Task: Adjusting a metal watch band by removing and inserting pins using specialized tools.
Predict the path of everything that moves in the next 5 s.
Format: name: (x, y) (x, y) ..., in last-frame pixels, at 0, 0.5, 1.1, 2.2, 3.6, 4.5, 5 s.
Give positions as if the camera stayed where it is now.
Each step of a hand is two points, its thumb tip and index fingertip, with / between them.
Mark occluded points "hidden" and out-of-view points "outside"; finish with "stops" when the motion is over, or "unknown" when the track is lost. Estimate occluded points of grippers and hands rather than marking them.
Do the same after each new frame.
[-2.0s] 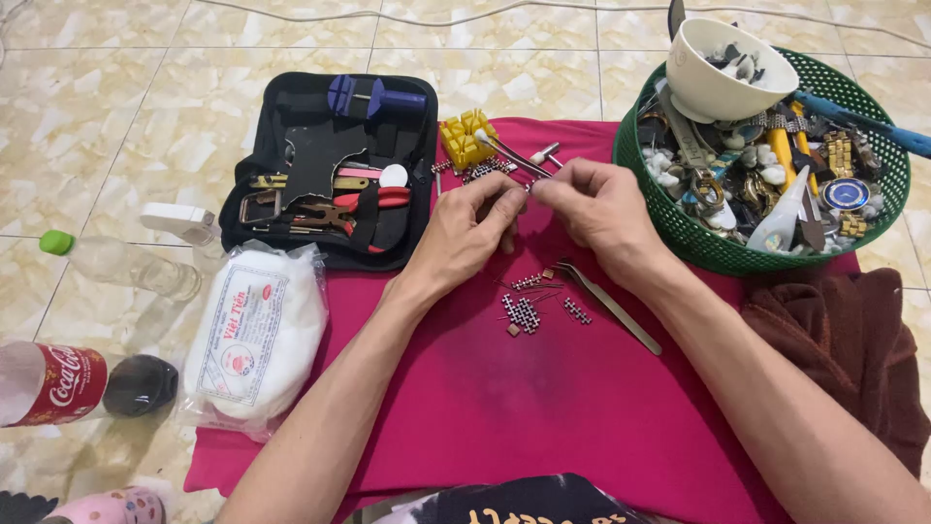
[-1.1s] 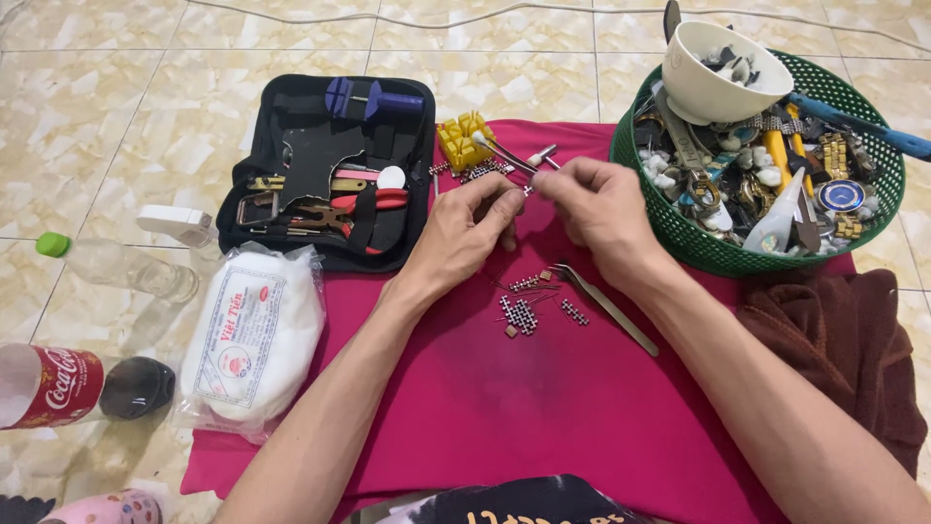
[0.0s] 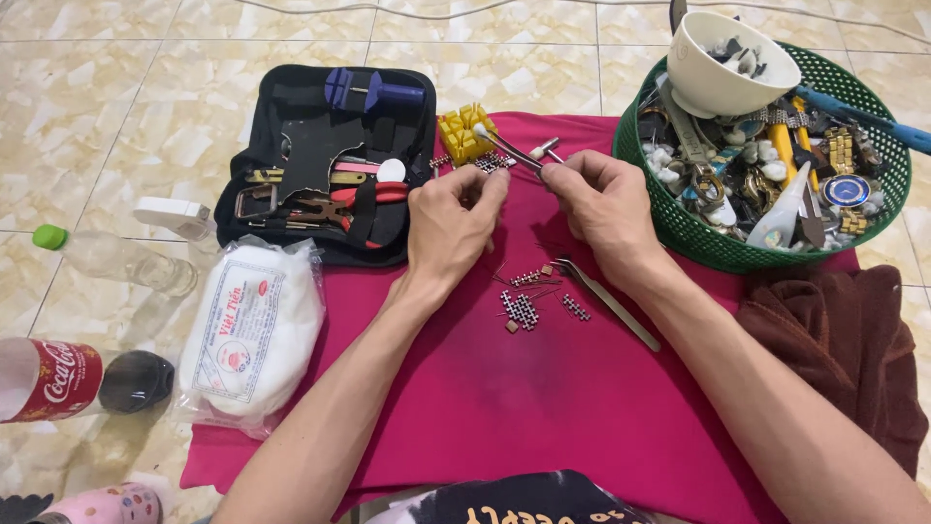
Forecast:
short silver watch band segment: (525, 278) (525, 278) (533, 279) (545, 267) (527, 191) stops
left hand: (504, 177)/(504, 203) (527, 245)/(519, 237) (531, 289)/(523, 268) (546, 263)/(542, 255) (528, 208)/(531, 180) stops
right hand: (547, 171)/(550, 185) (551, 165)/(551, 181) (549, 168)/(550, 182) (546, 167)/(546, 183) (533, 179)/(538, 190) stops

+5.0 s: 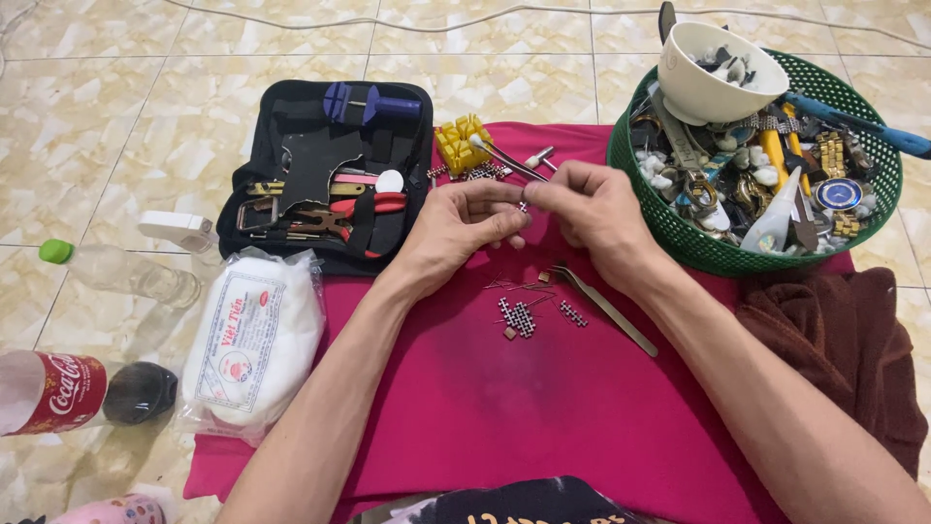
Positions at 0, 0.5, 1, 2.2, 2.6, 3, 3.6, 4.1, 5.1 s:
left hand: (528, 217)/(529, 193) (527, 219)/(529, 194) (525, 215)/(527, 192) (512, 190)/(528, 202) (512, 195)/(530, 210) (514, 197)/(531, 212) (514, 199)/(530, 208) (515, 198)/(526, 207) (516, 203)/(526, 220)

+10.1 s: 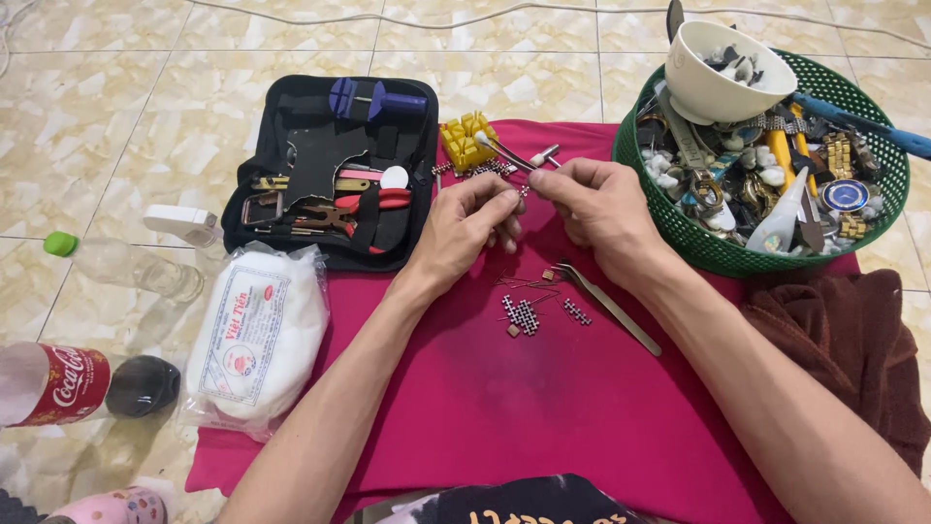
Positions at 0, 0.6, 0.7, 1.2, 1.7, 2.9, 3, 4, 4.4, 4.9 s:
left hand: (514, 197)/(526, 211) (513, 196)/(524, 210) (517, 202)/(525, 216) (512, 184)/(525, 190) (519, 191)/(527, 178) (516, 200)/(524, 203) stops
right hand: (534, 178)/(544, 194) (550, 168)/(553, 188) (549, 167)/(551, 186) (530, 193)/(535, 201) (530, 194)/(532, 202) (529, 189)/(536, 205) (540, 177)/(543, 193) (538, 177)/(542, 195) (527, 189)/(537, 205) (543, 178)/(542, 193)

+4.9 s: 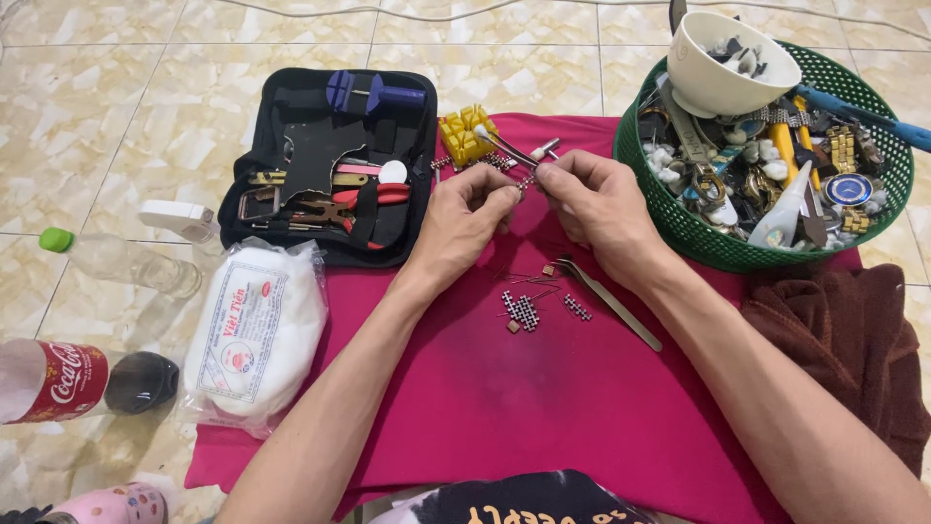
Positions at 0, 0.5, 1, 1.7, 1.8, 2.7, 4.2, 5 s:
right hand: (544, 172)/(542, 188) (536, 176)/(540, 190) (533, 186)/(539, 200) (541, 176)/(546, 193) (528, 186)/(537, 203) (552, 170)/(545, 180) (532, 177)/(535, 196) (529, 181)/(530, 198)

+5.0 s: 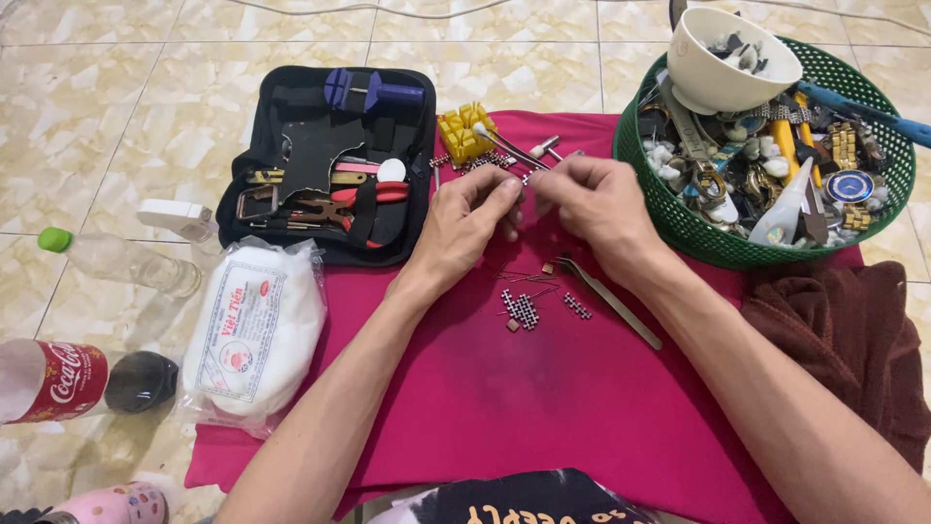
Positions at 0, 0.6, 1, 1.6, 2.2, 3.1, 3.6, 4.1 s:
right hand: (528, 179)/(529, 195) (529, 181)/(536, 198) (539, 168)/(545, 186) (556, 157)/(554, 177) (543, 172)/(547, 190) (527, 184)/(528, 198) (530, 178)/(528, 192) (533, 166)/(529, 183)

